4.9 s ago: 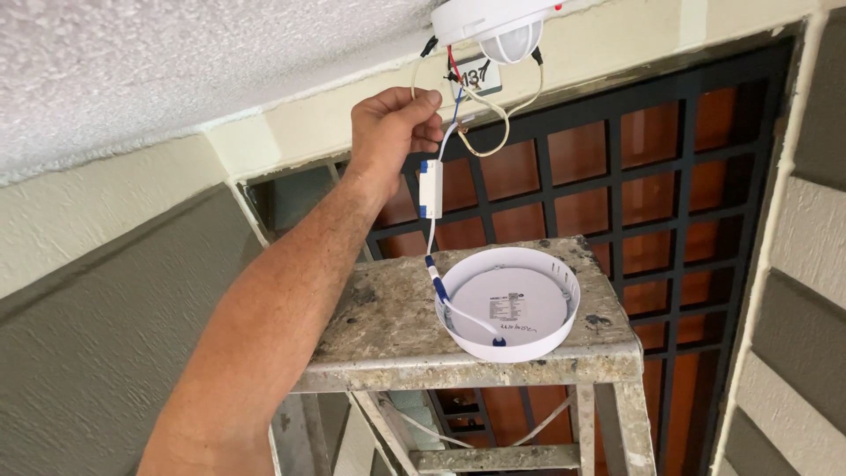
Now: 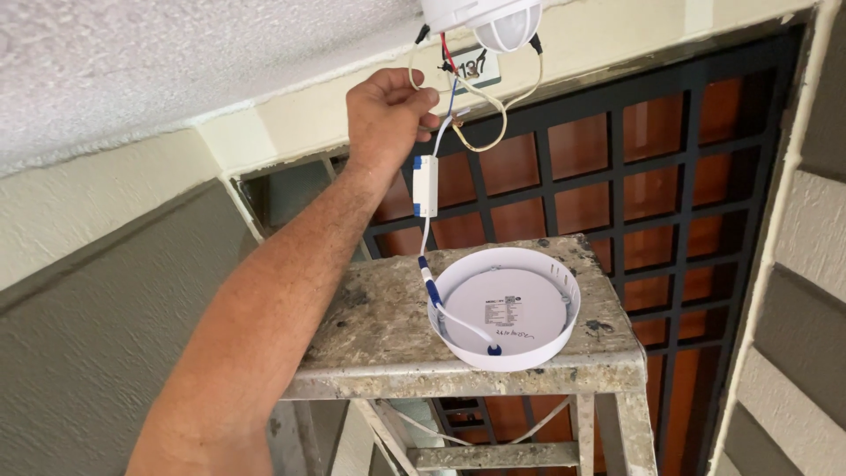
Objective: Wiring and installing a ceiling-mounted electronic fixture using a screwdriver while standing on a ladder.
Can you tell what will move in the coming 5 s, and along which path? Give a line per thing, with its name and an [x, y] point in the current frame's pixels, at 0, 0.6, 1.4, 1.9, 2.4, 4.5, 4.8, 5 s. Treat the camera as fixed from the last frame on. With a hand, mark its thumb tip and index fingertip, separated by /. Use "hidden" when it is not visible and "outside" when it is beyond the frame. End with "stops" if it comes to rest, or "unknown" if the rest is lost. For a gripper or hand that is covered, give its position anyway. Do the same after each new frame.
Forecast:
white and blue LED driver with cable: [424, 186] [424, 186] [424, 186] hidden hidden hidden [590, 168] [509, 183]
single cream wire with green lead: [411, 71] [414, 87] hidden hidden hidden hidden hidden [477, 108]
left hand: [435, 93]/[427, 81] [442, 105]/[431, 95] [381, 101]/[376, 93] outside/[153, 436] outside unknown

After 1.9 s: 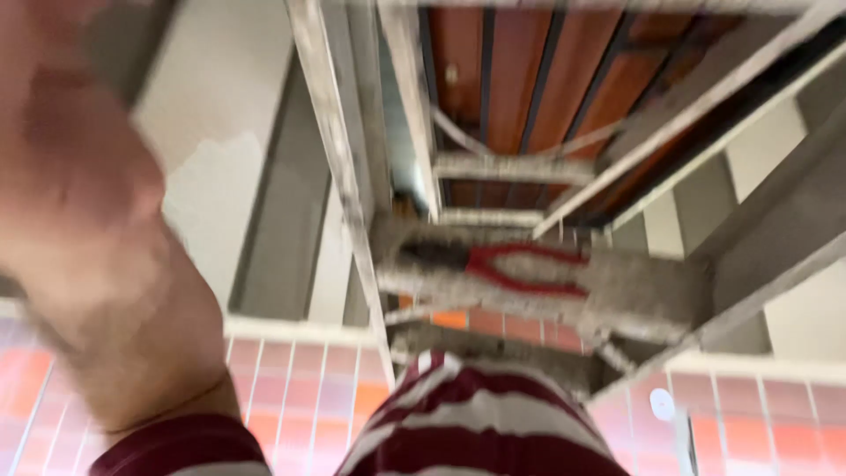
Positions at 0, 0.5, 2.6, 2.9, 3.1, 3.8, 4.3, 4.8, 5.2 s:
yellow screwdriver: hidden [583, 328] outside outside hidden hidden hidden hidden hidden
left hand: [54, 95]/outside [325, 316]/[311, 306] unknown

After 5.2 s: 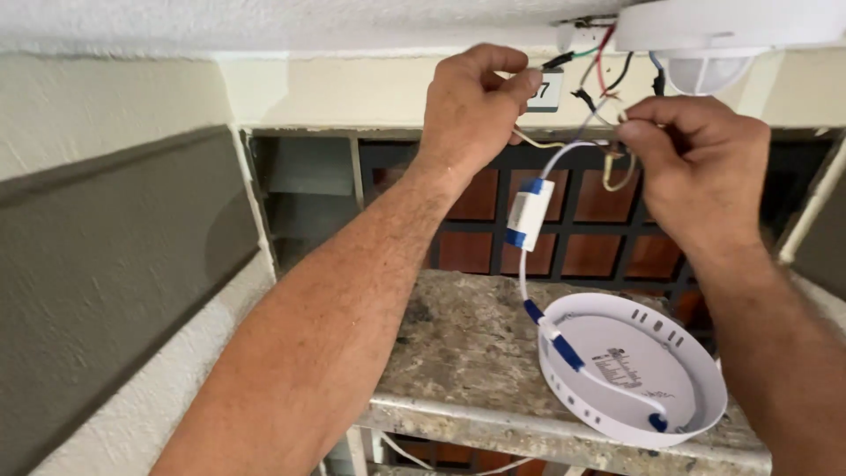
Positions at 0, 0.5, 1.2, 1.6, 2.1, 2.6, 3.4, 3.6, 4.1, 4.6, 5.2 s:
single cream wire with green lead: [520, 130] [508, 86] [532, 68] [491, 84] [526, 91] [529, 94] [570, 86] hidden hidden hidden hidden
left hand: [538, 76]/[530, 68] [497, 96]/[516, 78] [506, 121]/[542, 75] [505, 124]/[503, 75] [471, 111]/[510, 104] [494, 121]/[518, 94] [585, 94]/[589, 92] [604, 108]/[611, 100] [602, 151]/[630, 140] [606, 155]/[606, 157] [611, 161]/[605, 175]
right hand: [629, 118]/[625, 113] [643, 127]/[641, 125] [671, 158]/[662, 146] [664, 188]/[666, 172] [684, 208]/[687, 190] [685, 246]/[683, 232] [697, 209]/[691, 191] [700, 160]/[685, 152] [642, 159]/[648, 124] [629, 159]/[609, 191] [638, 185]/[641, 177]

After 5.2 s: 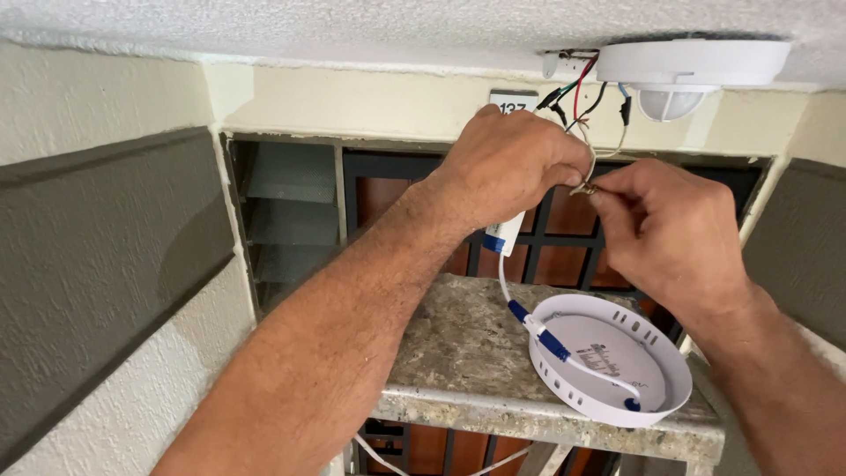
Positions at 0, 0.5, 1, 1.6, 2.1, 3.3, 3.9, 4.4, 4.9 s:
white and blue LED driver with cable: [502, 231] [503, 231] [501, 228] [503, 228] [501, 227] [489, 212] [480, 208] stops
forked cream wire bundle: [590, 164] [591, 160] [588, 160] [590, 164] [583, 161] [565, 160] [558, 163] [550, 189] [544, 198]
left hand: [576, 173]/[571, 185] [580, 180]/[565, 187] [570, 175]/[561, 184] [576, 172]/[578, 174] [564, 150]/[568, 158] [533, 124]/[529, 121] [527, 115]/[524, 115] [534, 117]/[532, 113] [531, 116]/[537, 112]
right hand: [598, 194]/[600, 188] [583, 195]/[581, 205] [574, 212]/[604, 206] [610, 198]/[609, 193] [587, 208]/[598, 226] [580, 129]/[564, 140] [566, 115]/[558, 129] [559, 125]/[559, 131] [563, 126]/[565, 143]

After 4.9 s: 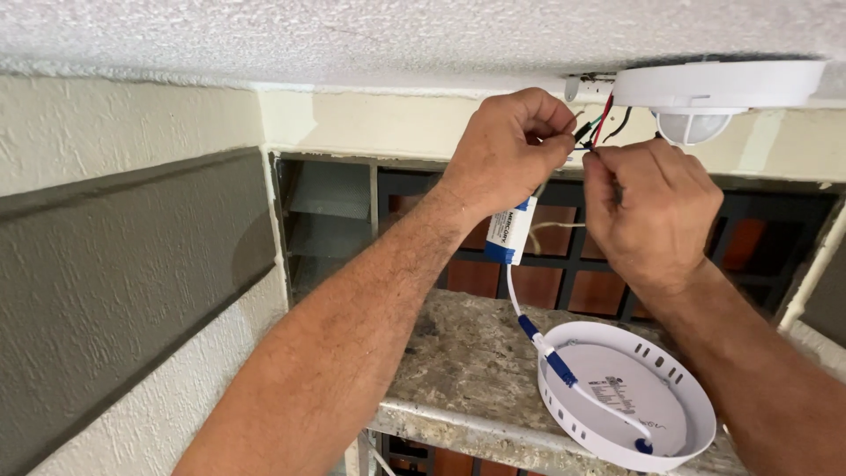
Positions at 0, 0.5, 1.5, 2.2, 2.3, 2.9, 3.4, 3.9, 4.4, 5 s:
white and blue LED driver with cable: [509, 231] [501, 232] [495, 258] [488, 281] [488, 283] [495, 287] [486, 272] [494, 265] [497, 260] [487, 258]
forked cream wire bundle: [582, 222] [608, 203] [626, 206] [624, 192] [624, 192] [624, 192] [624, 192] [624, 192] [624, 192] [633, 196]
left hand: [567, 139]/[574, 135] [564, 144]/[574, 130] [573, 190]/[582, 161] [579, 199]/[590, 197] [579, 202]/[590, 205] [570, 210]/[591, 198] [554, 199]/[565, 181] [562, 182]/[557, 170] [559, 170]/[554, 160] [550, 170]/[543, 160]
right hand: [601, 150]/[603, 167] [619, 164]/[614, 148] [638, 170]/[635, 156] [623, 262]/[631, 244] [619, 272]/[627, 256] [620, 263]/[621, 238] [631, 228]/[650, 188] [622, 209]/[635, 175] [622, 207]/[635, 177] [638, 191]/[641, 181]

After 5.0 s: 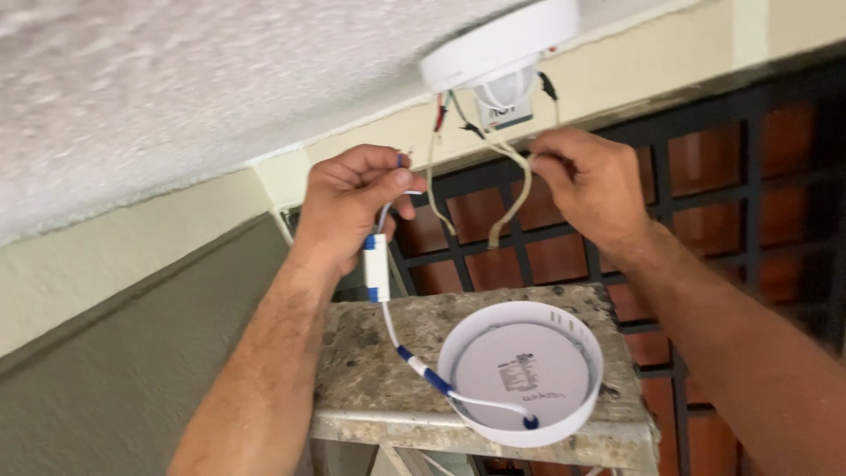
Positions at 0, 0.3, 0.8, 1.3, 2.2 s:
left hand: [408, 174]/[404, 166] [398, 170]/[392, 162] [399, 167]/[379, 168] [397, 168]/[380, 164] [414, 172]/[394, 176]
right hand: [532, 157]/[529, 147] [536, 160]/[535, 144] [557, 157]/[539, 140] [516, 173]/[527, 146] [528, 165]/[528, 157]

